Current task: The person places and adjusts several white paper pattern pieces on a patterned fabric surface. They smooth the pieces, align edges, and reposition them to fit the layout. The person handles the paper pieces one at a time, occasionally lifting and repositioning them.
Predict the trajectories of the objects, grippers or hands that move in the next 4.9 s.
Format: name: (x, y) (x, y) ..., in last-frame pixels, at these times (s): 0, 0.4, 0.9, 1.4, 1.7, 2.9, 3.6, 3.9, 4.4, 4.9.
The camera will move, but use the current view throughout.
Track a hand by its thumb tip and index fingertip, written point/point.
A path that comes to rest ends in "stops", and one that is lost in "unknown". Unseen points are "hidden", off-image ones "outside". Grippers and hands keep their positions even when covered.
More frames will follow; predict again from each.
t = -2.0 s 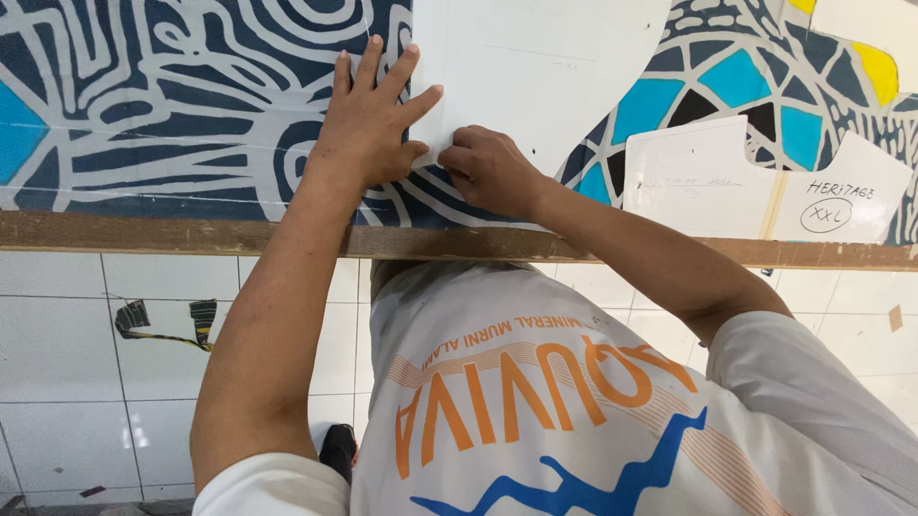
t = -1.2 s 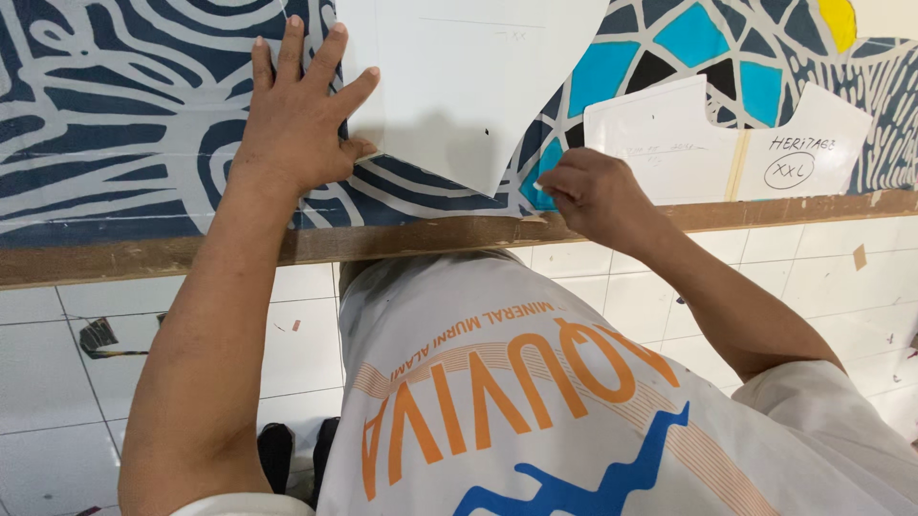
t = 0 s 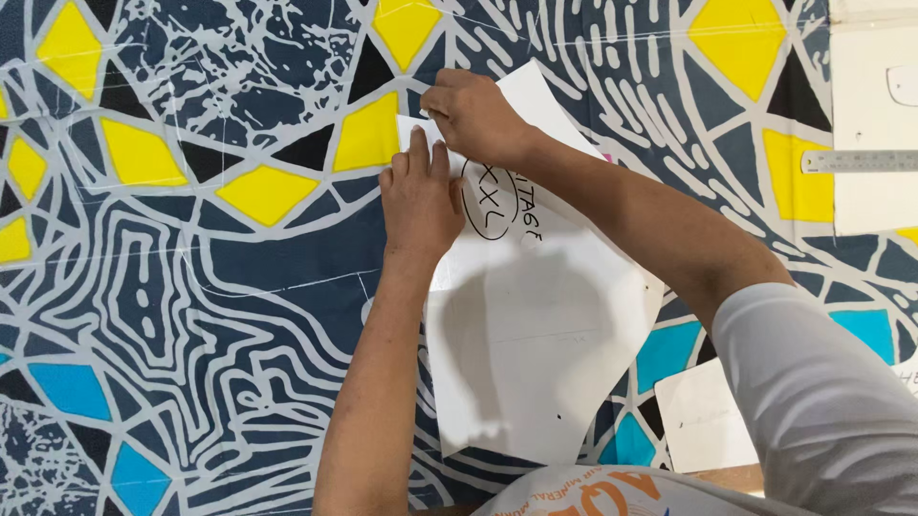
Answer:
small white tailor's chalk: (426, 112) hidden hidden hidden hidden hidden hidden hidden hidden (599, 289)
left hand: (454, 185)/(437, 142) (450, 184)/(433, 136) (445, 184)/(435, 138) (447, 188)/(447, 138) (446, 192)/(447, 144) (531, 162)/(516, 88) (528, 174)/(526, 138) (569, 255)/(576, 221) (566, 294)/(567, 233) (550, 286)/(562, 258)
right hand: (435, 111)/(428, 107) (426, 122)/(424, 121) (423, 93)/(416, 89) (438, 141)/(428, 132) (492, 110)/(483, 100) (511, 67)/(514, 56) (610, 196)/(606, 186) (582, 205)/(583, 193) (591, 267)/(590, 258) (603, 299)/(604, 290)

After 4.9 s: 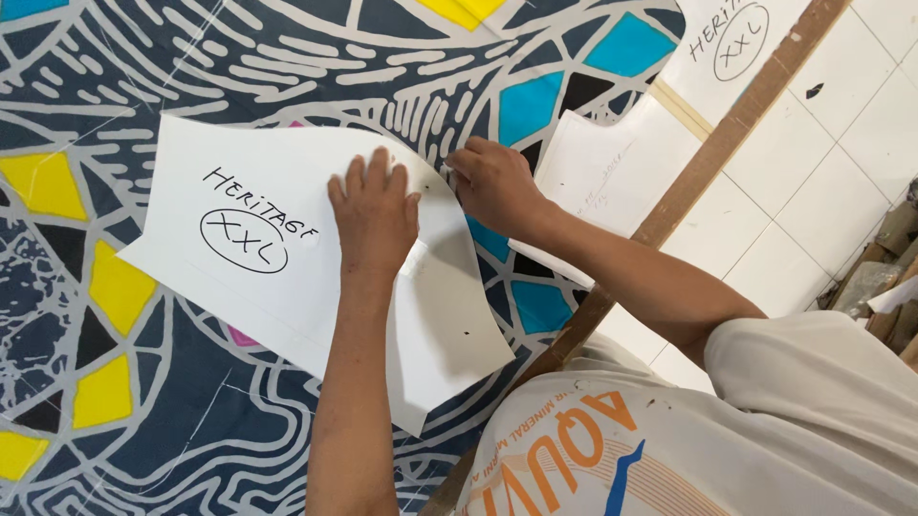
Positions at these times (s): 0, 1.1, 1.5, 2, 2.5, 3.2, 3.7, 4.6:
small white tailor's chalk: (446, 169) (454, 197) (456, 207) (500, 269) (546, 332) (554, 332) (580, 325) (563, 321)
left hand: (415, 201)/(400, 169) (435, 244)/(407, 190) (460, 279)/(451, 249) (479, 299)/(452, 243) (485, 295)/(454, 238) (257, 192)/(245, 173) (304, 142)/(290, 121) (384, 218)/(382, 215)
right hand: (458, 175)/(451, 166) (473, 249)/(468, 250) (464, 211)/(459, 209) (477, 276)/(477, 273) (561, 336)/(549, 330) (556, 339)/(554, 335) (581, 330)/(582, 324) (563, 324)/(565, 318)

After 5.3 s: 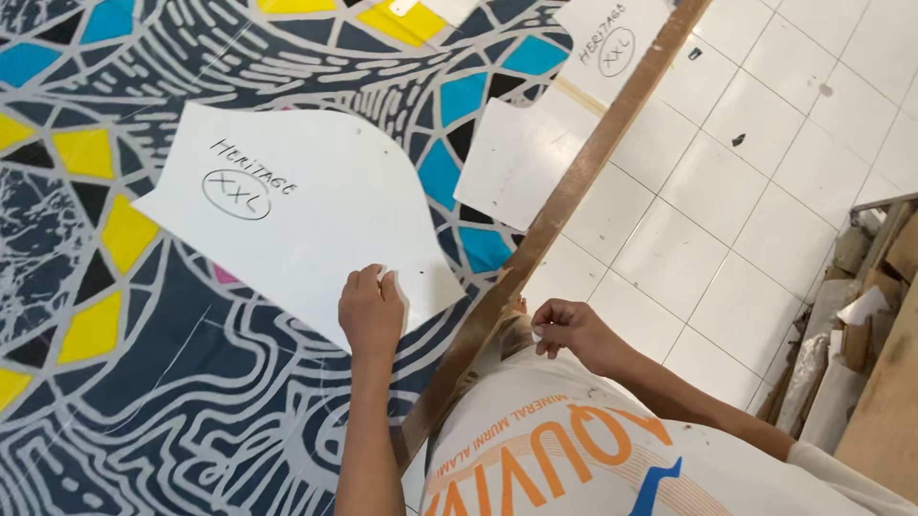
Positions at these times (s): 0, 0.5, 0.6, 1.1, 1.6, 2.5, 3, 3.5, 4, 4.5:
white paper yoke pattern with tape strip: (578, 96) (578, 96) (578, 96) (578, 96) (629, 85) (614, 104) (628, 101) (591, 119) (587, 122) (579, 126)
small white tailor's chalk: (536, 337) (643, 248) (651, 237) hidden hidden hidden hidden hidden hidden hidden
left hand: (389, 275)/(381, 270) (455, 272)/(447, 268) (470, 274)/(458, 270) (496, 262)/(480, 257) (496, 273)/(479, 282) (483, 291)/(482, 292) (492, 309)/(490, 309) (475, 278)/(477, 276) (477, 273)/(479, 268) (485, 269)/(482, 266)
right hand: (539, 328)/(536, 330) (643, 241)/(647, 238) (653, 227)/(657, 222) (668, 154)/(673, 153) (683, 20)/(689, 22) (681, 8)/(677, 14) (675, 20)/(673, 27) outside/(681, 0) stops

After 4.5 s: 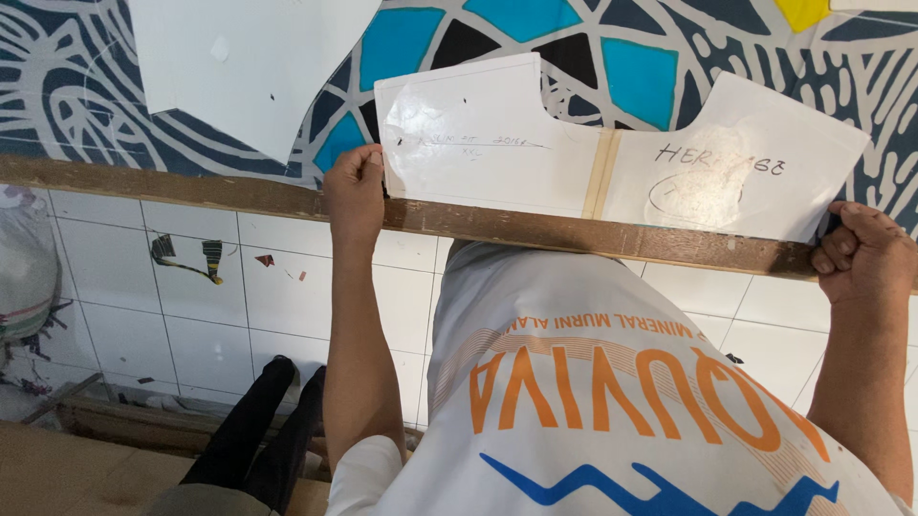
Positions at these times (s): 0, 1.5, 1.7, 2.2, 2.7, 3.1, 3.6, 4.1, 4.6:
white paper yoke pattern with tape strip: (601, 173) (544, 156) (543, 150) (530, 133) (567, 157) (577, 155) (580, 147) (539, 130) (539, 130)
small white tailor's chalk: hidden (527, 211) (510, 197) hidden hidden hidden hidden (352, 104) (341, 94)
left hand: (376, 156)/(383, 152) (372, 193)/(372, 163) (369, 189)/(369, 160) (338, 201)/(341, 179) (345, 204)/(340, 175) (348, 195)/(345, 168) (368, 192)/(366, 166) (349, 178)/(347, 147) (345, 173)/(345, 141)
right hand: (847, 212)/(835, 211) (526, 209)/(529, 203) (507, 197)/(511, 192) (526, 188)/(532, 187) (576, 206)/(583, 207) (580, 205)/(587, 207) (596, 203)/(606, 200) (354, 109)/(361, 104) (347, 98)/(346, 92)

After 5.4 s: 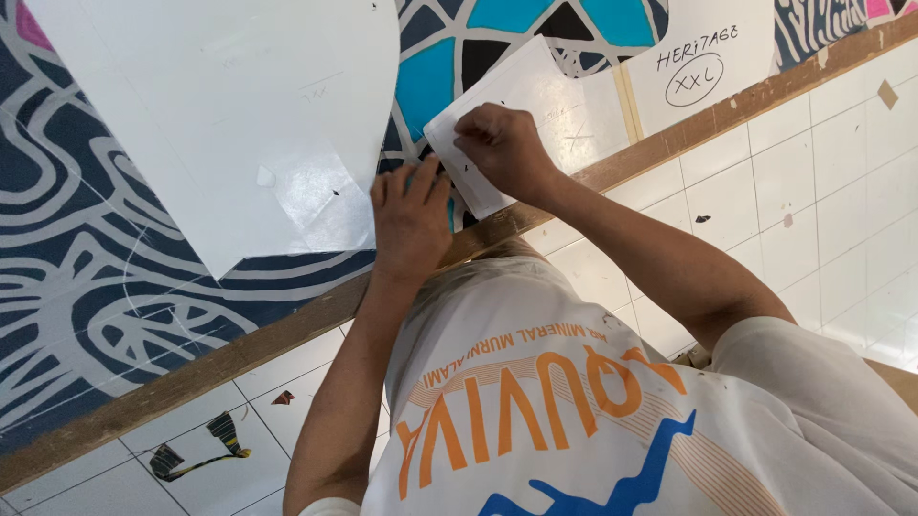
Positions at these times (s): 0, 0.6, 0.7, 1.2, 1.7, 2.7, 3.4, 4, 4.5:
small white tailor's chalk: (458, 135) (459, 179) (459, 185) (525, 141) (442, 110) (440, 58) hidden hidden hidden
left hand: (444, 195)/(445, 174) (429, 142)/(437, 145) (425, 144)/(437, 147) (462, 174)/(447, 153) (463, 182)/(454, 153) (464, 177)/(463, 157) (474, 159)/(457, 135) (476, 166)/(466, 129) (512, 145)/(499, 108)
right hand: (456, 137)/(460, 132) (453, 160)/(451, 162) (467, 183)/(465, 184) (528, 147)/(525, 137) (448, 108)/(441, 102) (443, 59)/(455, 50) (457, 105)/(446, 100) (530, 79)/(526, 74) (588, 29)/(581, 15)

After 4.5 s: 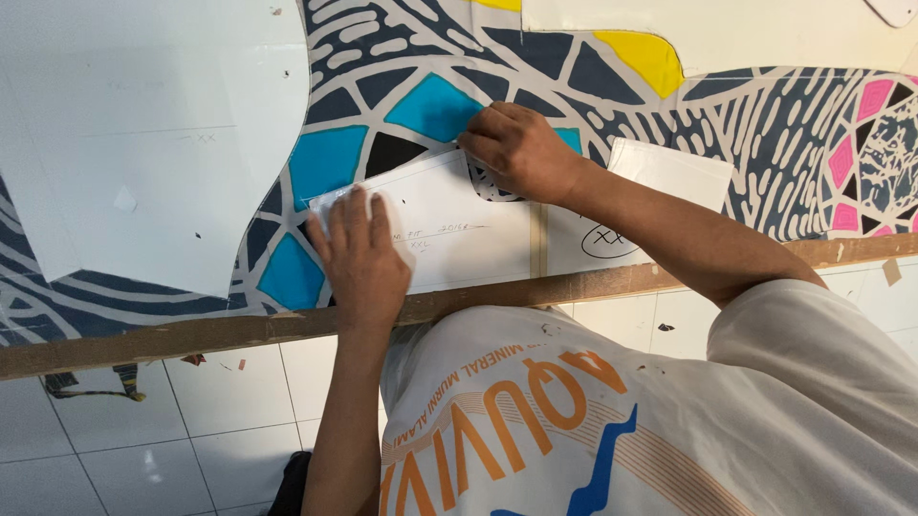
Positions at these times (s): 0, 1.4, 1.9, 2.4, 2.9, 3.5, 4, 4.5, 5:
left hand: (382, 238)/(376, 200) (432, 215)/(445, 173) (431, 218)/(438, 174) (449, 215)/(442, 179) (463, 217)/(455, 179) (480, 224)/(454, 181) (489, 223)/(485, 195) (593, 234)/(593, 219) (596, 233)/(598, 213)
right hand: (474, 152)/(463, 139) (464, 173)/(465, 172) (466, 150)/(464, 146) (458, 181)/(462, 184) (513, 208)/(501, 196) (565, 221)/(557, 211) (625, 180)/(619, 172) (589, 213)/(581, 199) (622, 186)/(625, 183)

